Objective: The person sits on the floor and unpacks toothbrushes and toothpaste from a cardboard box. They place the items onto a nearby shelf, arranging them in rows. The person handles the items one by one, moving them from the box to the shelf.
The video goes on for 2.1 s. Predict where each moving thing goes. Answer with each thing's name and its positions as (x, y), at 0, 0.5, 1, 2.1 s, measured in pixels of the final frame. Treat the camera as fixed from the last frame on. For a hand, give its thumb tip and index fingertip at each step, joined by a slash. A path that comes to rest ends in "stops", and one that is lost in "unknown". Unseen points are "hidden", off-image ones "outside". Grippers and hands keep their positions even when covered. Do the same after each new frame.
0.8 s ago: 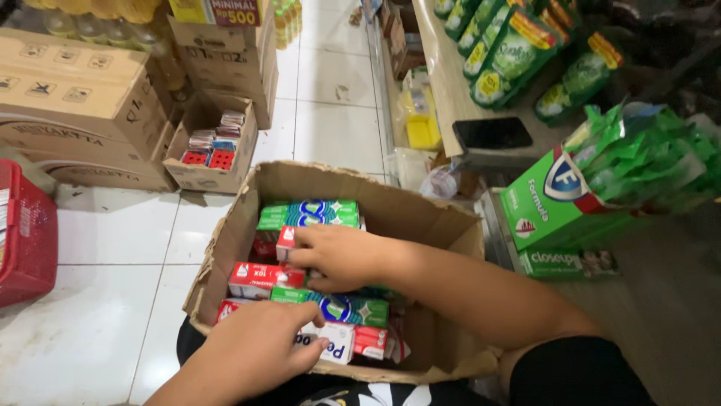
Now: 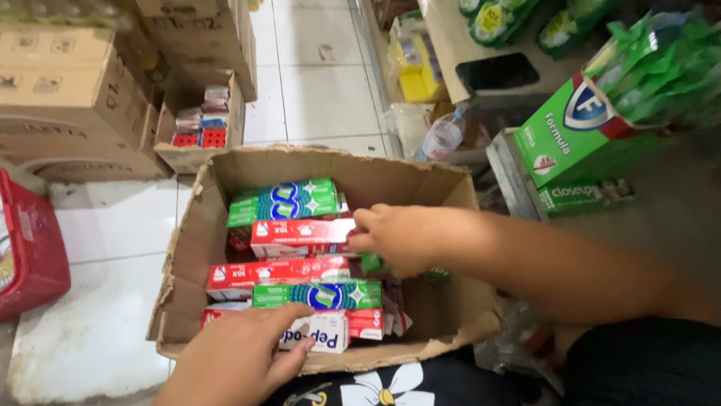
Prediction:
green Closeup toothpaste box: (397, 266) (596, 163) (620, 218) (549, 198)
left hand: (306, 344)/(308, 307) (296, 364)/(314, 328) (330, 327)/(345, 297) (338, 348)/(323, 341)
right hand: (397, 272)/(354, 250) (674, 143)/(672, 128) (685, 208)/(673, 211) (382, 302)/(373, 261)

